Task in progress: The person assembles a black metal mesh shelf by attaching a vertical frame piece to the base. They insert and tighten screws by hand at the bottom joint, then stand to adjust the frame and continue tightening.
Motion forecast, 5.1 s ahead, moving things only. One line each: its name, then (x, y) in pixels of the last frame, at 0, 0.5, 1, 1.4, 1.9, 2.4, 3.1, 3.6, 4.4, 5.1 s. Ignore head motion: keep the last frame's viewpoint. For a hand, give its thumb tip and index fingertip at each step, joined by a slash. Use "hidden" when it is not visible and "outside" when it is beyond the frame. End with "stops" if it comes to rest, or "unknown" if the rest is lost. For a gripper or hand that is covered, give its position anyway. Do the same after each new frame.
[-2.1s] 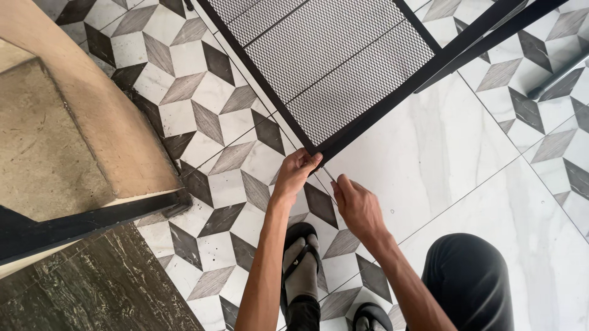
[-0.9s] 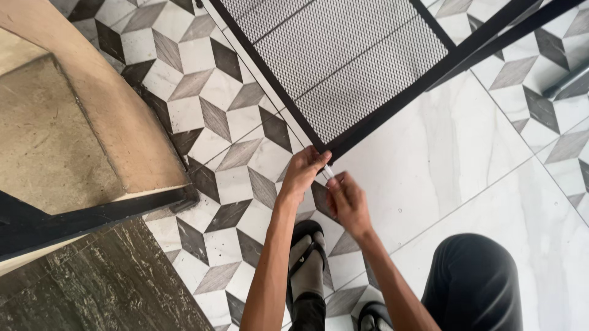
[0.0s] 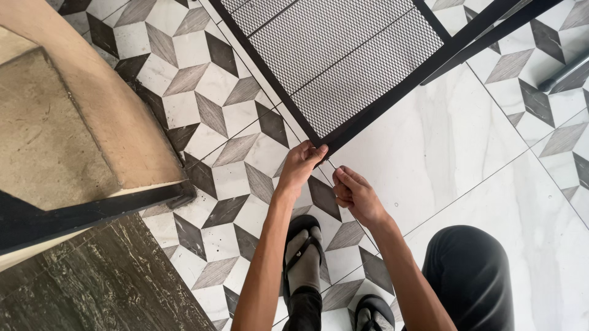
black metal mesh shelf: (329, 50) (314, 40) (319, 38) (324, 41) stops
black metal frame bar: (421, 74) (397, 67) (404, 64) (411, 66) stops
small metal hex key: (333, 166) (319, 164) (323, 163) (328, 163) (327, 160) (327, 160) (329, 165) (328, 168) (328, 165) (328, 160)
left hand: (328, 146)/(326, 152) (306, 132)/(312, 144) (306, 128)/(317, 140) (311, 127)/(320, 143) stops
right hand: (343, 167)/(338, 182) (324, 170)/(322, 179) (332, 165)/(323, 177) (331, 171)/(333, 177) (335, 156)/(337, 176) (335, 158)/(331, 177) (330, 178)/(332, 177) (337, 173)/(317, 172) (332, 179)/(336, 178) (336, 161)/(334, 175)

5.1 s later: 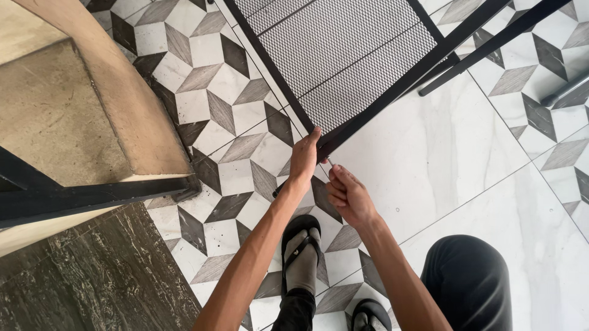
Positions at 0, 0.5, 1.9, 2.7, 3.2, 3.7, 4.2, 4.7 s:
right hand: (339, 165)/(337, 178) (330, 170)/(340, 176) (343, 179)/(330, 179) (331, 177)/(334, 183) (333, 168)/(336, 180) (346, 166)/(340, 187) (344, 169)/(336, 190) (345, 165)/(343, 185)

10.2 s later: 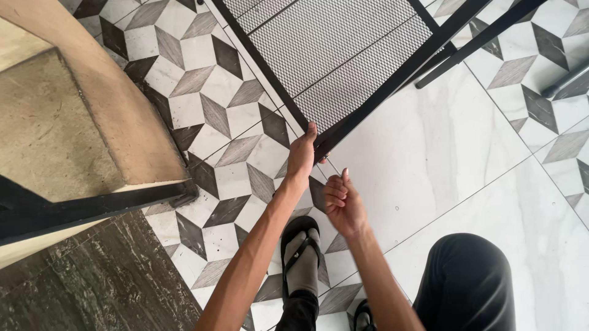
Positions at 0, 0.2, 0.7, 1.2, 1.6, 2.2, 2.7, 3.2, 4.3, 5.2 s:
black metal mesh shelf: (328, 47) (328, 47) (328, 47) (327, 48) (330, 46) (330, 46) (330, 47) (327, 43) (316, 46) (316, 45)
black metal frame bar: (399, 75) (399, 75) (399, 76) (397, 77) (407, 73) (405, 73) (406, 74) (404, 69) (376, 66) (346, 68)
small metal hex key: (334, 168) (328, 169) (338, 166) (336, 165) (335, 167) (335, 162) (336, 162) (336, 163) (322, 169) (310, 168)
left hand: (311, 123)/(327, 143) (311, 123)/(327, 144) (312, 121)/(327, 146) (313, 122)/(328, 144) (312, 121)/(326, 146) (314, 121)/(329, 143) (314, 119)/(329, 143) (311, 117)/(325, 143) (299, 118)/(311, 144) (293, 117)/(303, 144)
right hand: (350, 170)/(346, 185) (336, 174)/(331, 187) (356, 165)/(345, 181) (348, 169)/(347, 187) (343, 171)/(348, 191) (346, 166)/(342, 186) (344, 168)/(342, 187) (349, 161)/(345, 182) (336, 170)/(331, 190) (319, 166)/(318, 179)

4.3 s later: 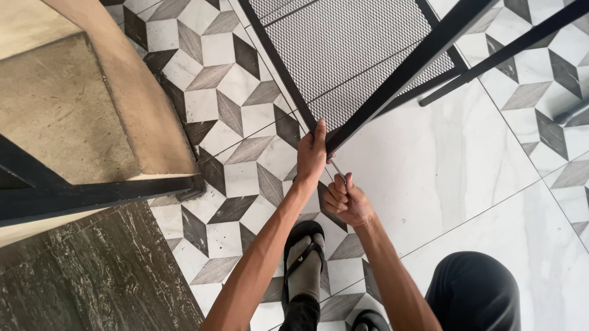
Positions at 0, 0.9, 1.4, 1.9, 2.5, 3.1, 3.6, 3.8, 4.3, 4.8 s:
black metal frame bar: (403, 74) (373, 73) (376, 73) (370, 75) (365, 75) (362, 72) (376, 75) (373, 74) (360, 70) (362, 71)
small metal hex key: (339, 171) (327, 170) (329, 170) (333, 167) stops
right hand: (353, 173)/(347, 193) (336, 168)/(334, 182) (348, 172)/(335, 185) (350, 172)/(338, 186) (347, 172)/(338, 184) (341, 171)/(332, 188) (332, 171)/(341, 195) (335, 172)/(344, 194) (347, 169)/(343, 184) (343, 173)/(337, 188)

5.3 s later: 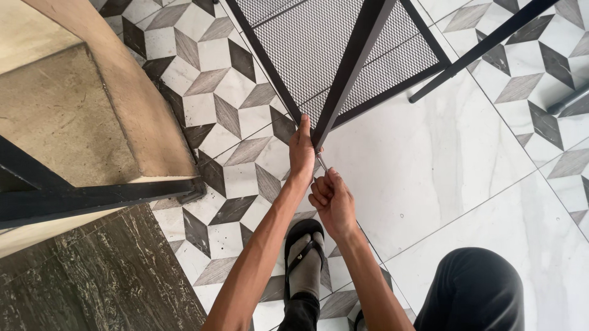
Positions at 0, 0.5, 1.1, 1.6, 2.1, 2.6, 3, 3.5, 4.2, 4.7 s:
black metal frame bar: (348, 72) (359, 71) (359, 68) (356, 67) (357, 67) (354, 66) (361, 69) (371, 68) (355, 66) (364, 65)
right hand: (334, 170)/(332, 187) (328, 175)/(337, 186) (322, 171)/(325, 185) (325, 171)/(329, 184) (324, 169)/(327, 183) (339, 166)/(337, 187) (334, 171)/(340, 189) (327, 176)/(340, 187) (321, 172)/(334, 183) (323, 167)/(323, 186)

